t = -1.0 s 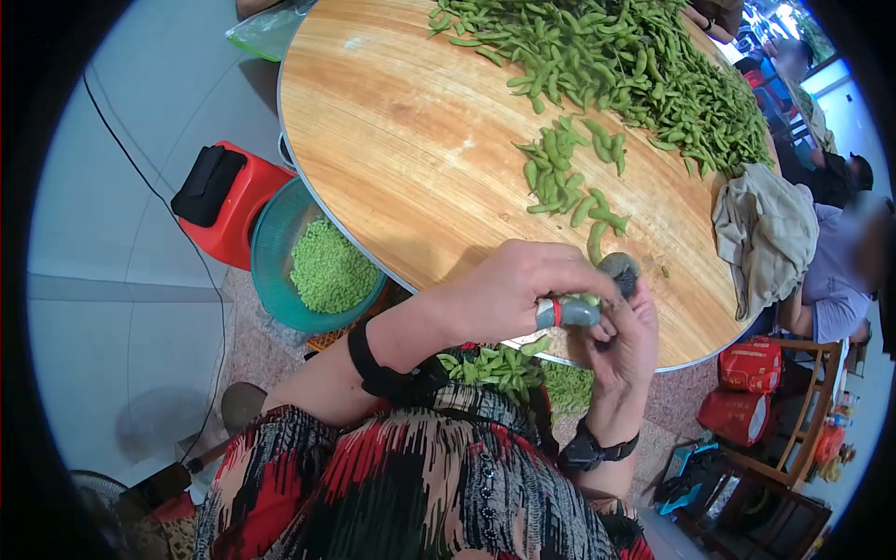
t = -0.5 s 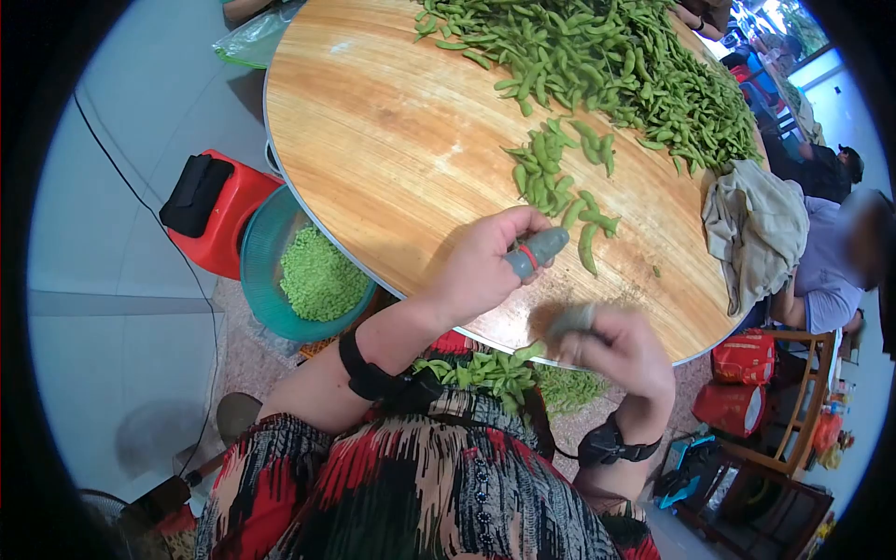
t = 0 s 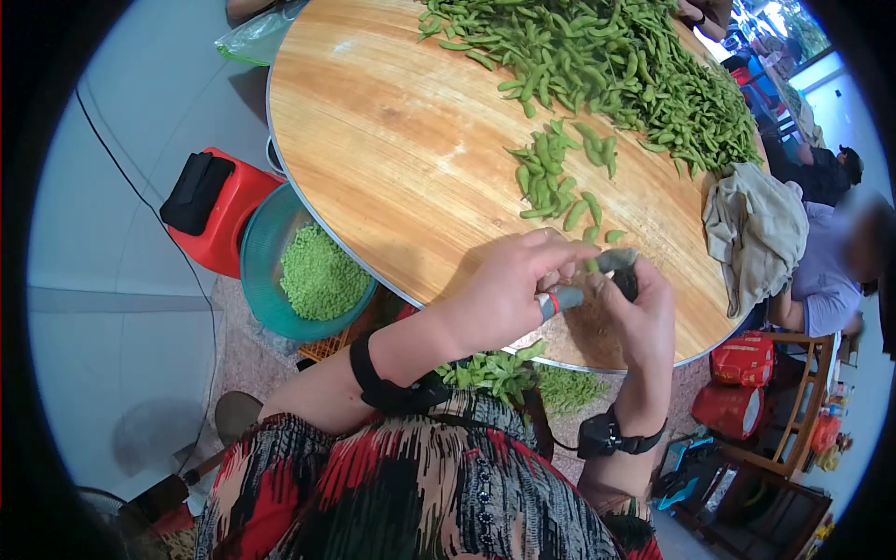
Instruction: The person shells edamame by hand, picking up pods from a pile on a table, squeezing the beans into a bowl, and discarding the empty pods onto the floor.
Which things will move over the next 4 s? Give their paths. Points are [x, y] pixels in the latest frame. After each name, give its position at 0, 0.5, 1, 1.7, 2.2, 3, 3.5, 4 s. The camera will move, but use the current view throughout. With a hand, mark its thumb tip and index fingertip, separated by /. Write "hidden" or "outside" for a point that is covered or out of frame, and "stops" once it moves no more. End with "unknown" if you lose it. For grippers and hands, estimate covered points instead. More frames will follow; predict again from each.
long green edamame pod: [592, 265] [583, 287] [586, 309] [598, 286] [596, 282] [592, 278] [559, 319] hidden
short green edamame pod: [615, 235] [615, 235] [615, 235] [615, 235] [615, 235] [615, 235] [601, 265] [585, 298]
left hand: [580, 293]/[594, 254] [579, 272]/[574, 275] [585, 305]/[584, 304] [581, 296]/[591, 285] [582, 298]/[594, 290] [579, 281]/[587, 275] [562, 344]/[577, 325] [578, 286]/[586, 279]
right hand: [598, 273]/[605, 265] [606, 298]/[582, 308] [598, 308]/[573, 303] [603, 307]/[590, 317] [612, 303]/[614, 293] [599, 294]/[587, 309] [625, 250]/[636, 246] [600, 292]/[585, 300]

